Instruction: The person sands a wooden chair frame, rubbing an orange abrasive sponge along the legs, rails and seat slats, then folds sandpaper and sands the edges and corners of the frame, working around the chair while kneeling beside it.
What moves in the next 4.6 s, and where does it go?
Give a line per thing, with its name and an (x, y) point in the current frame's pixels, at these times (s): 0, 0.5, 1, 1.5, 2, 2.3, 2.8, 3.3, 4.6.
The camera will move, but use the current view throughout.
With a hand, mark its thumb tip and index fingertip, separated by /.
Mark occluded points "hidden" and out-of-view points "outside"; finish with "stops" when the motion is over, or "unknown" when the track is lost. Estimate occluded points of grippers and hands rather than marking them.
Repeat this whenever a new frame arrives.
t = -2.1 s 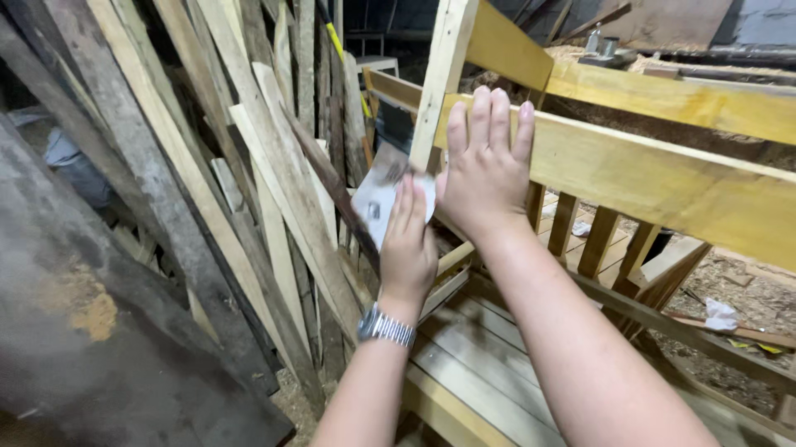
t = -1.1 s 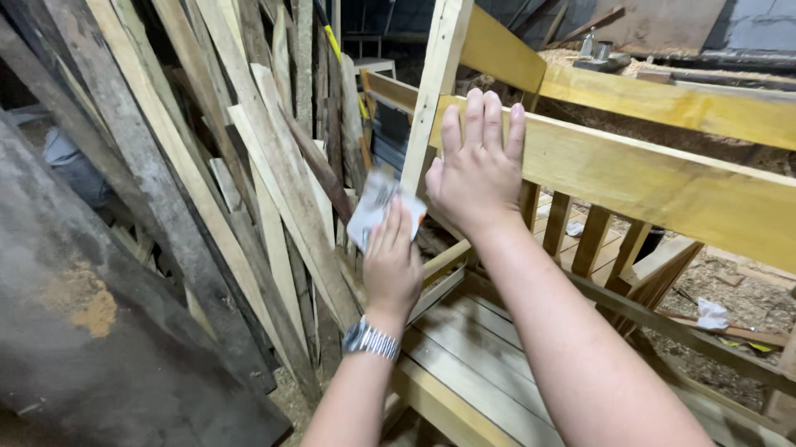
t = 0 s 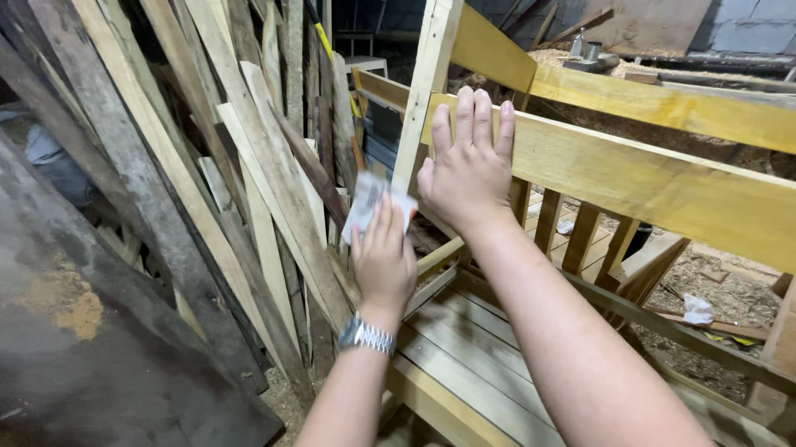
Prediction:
folded white-backed sandpaper: (376, 207) (377, 198) (379, 188) (389, 186) (390, 180) (381, 204) (384, 192) (387, 195) (378, 239)
left hand: (404, 234)/(398, 201) (400, 221)/(396, 195) (400, 222)/(394, 192) (396, 216)/(392, 186) (406, 216)/(396, 183) (405, 227)/(398, 195) (412, 221)/(413, 187) (416, 227)/(419, 190) (400, 263)/(396, 238)
right hand: (429, 162)/(448, 104) (444, 161)/(450, 102) (442, 166)/(450, 105) (440, 169)/(449, 105) (442, 169)/(451, 106) (444, 168)/(454, 105) (434, 163)/(451, 105) (441, 168)/(454, 106) (447, 170)/(455, 109)

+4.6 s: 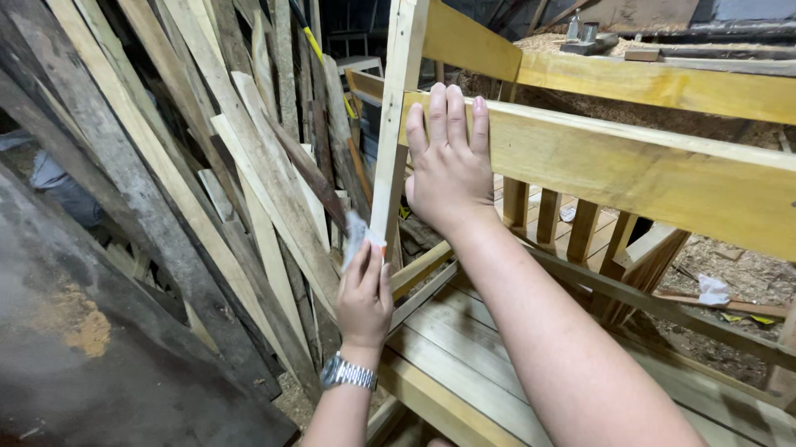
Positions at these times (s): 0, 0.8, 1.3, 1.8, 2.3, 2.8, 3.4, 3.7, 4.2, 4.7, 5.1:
folded white-backed sandpaper: (359, 241) (364, 229) (363, 219) (370, 228) (367, 233) (369, 216) (373, 182) (376, 194) (367, 174) (380, 123) (394, 121)
left hand: (383, 264)/(378, 238) (385, 252)/(384, 229) (384, 248)/(378, 226) (394, 254)/(389, 232) (392, 258)/(390, 234) (390, 242)/(387, 218) (384, 209)/(383, 188) (387, 216)/(385, 192) (397, 186)/(393, 161) (400, 152)/(395, 124) (400, 141)/(396, 115)
right hand: (421, 167)/(423, 103) (419, 171)/(422, 104) (418, 169)/(422, 105) (421, 172)/(423, 107) (422, 167)/(423, 105) (421, 170)/(425, 106) (420, 172)/(425, 110) (418, 171)/(424, 109) (413, 164)/(424, 109) (427, 157)/(427, 106) (435, 158)/(439, 95)

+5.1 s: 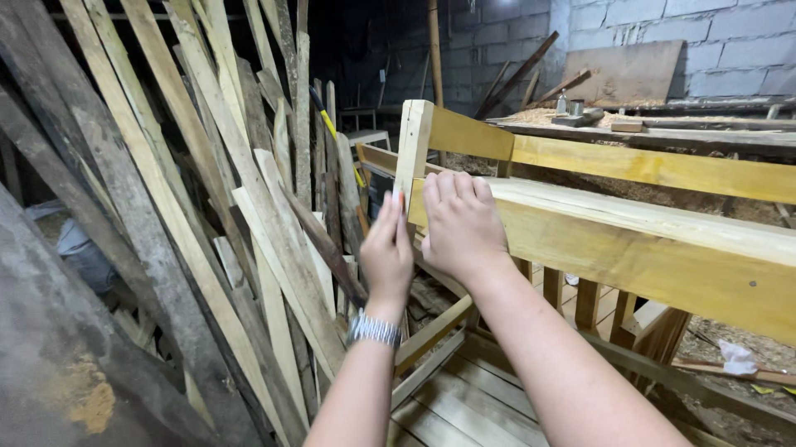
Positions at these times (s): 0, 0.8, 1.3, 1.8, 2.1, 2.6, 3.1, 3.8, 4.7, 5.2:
folded white-backed sandpaper: (397, 197) (392, 196) (400, 201) (401, 205) (395, 182) (391, 197) (403, 203) (400, 181) (405, 194) (405, 207)
left hand: (402, 215)/(398, 192) (399, 201)/(392, 179) (404, 187)/(403, 174) (413, 196)/(394, 177) (415, 184)/(399, 162) (425, 188)/(412, 164) (409, 212)/(401, 191) (407, 175)/(403, 165) (417, 181)/(412, 174) (411, 175)/(411, 180)
right hand: (434, 231)/(436, 177) (457, 225)/(461, 179) (459, 234)/(464, 185) (460, 234)/(466, 182) stops

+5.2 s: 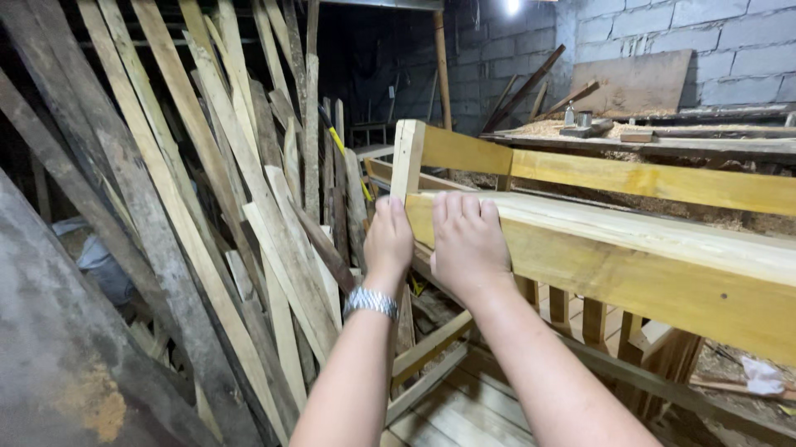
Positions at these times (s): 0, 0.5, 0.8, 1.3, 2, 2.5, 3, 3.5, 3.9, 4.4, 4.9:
folded white-backed sandpaper: (392, 223) (392, 235) (389, 203) (387, 236) (385, 278) (379, 255) (381, 248) (376, 255) (390, 253) (391, 264) (388, 272)
left hand: (396, 193)/(398, 197) (400, 237)/(383, 213) (395, 204)/(378, 181) (391, 192)/(404, 198) (404, 280)/(371, 253) (383, 259)/(377, 243) (399, 265)/(379, 241) (406, 266)/(377, 233) (394, 254)/(379, 226) (397, 245)/(413, 240) (403, 246)/(416, 247)

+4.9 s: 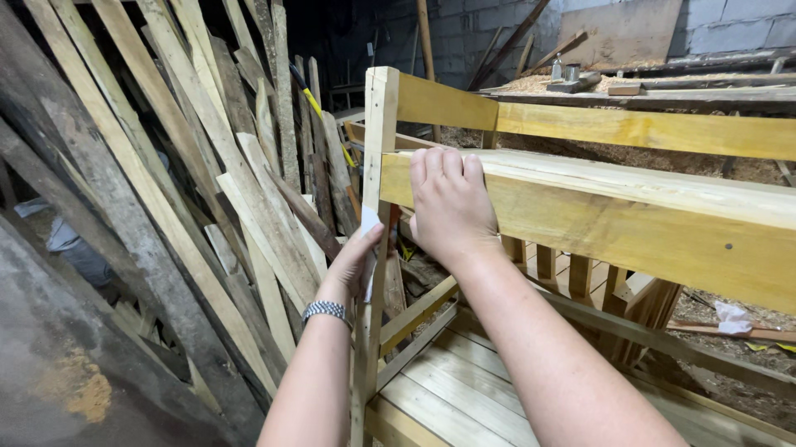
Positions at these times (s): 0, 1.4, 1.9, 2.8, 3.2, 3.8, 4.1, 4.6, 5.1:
folded white-backed sandpaper: (371, 236) (375, 211) (380, 229) (378, 236) (377, 225) (376, 234) (373, 214) (365, 208) (370, 243)
left hand: (385, 207)/(399, 208) (378, 205)/(365, 199) (373, 217)/(364, 209) (374, 223)/(363, 215) (374, 206)/(365, 197) (381, 228)/(364, 218) (368, 195)/(361, 193) (360, 186)/(350, 195) (367, 234)/(352, 232)

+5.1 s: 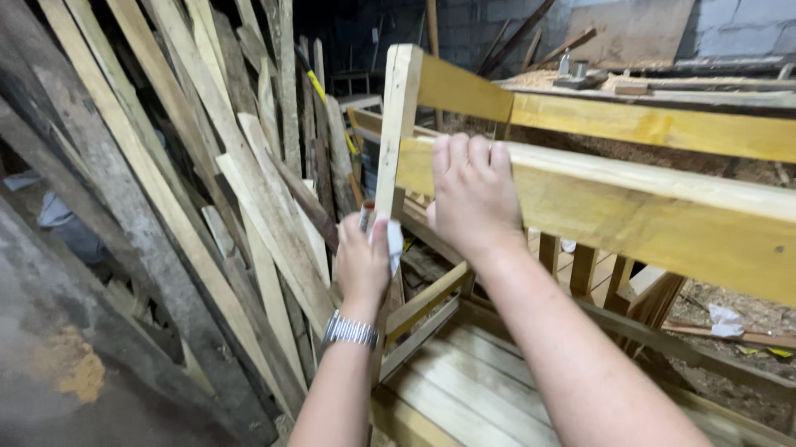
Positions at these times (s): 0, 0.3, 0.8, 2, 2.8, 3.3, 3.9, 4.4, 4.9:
folded white-backed sandpaper: (383, 236) (379, 257) (378, 273) (381, 224) (372, 271) (373, 277) (374, 281) (359, 282) (362, 285)
left hand: (381, 226)/(364, 223) (376, 240)/(363, 239) (363, 249)/(367, 245) (404, 231)/(356, 193) (399, 285)/(350, 249) (398, 283)/(341, 255) (374, 278)/(341, 248) (356, 282)/(331, 261) (362, 279)/(331, 257)

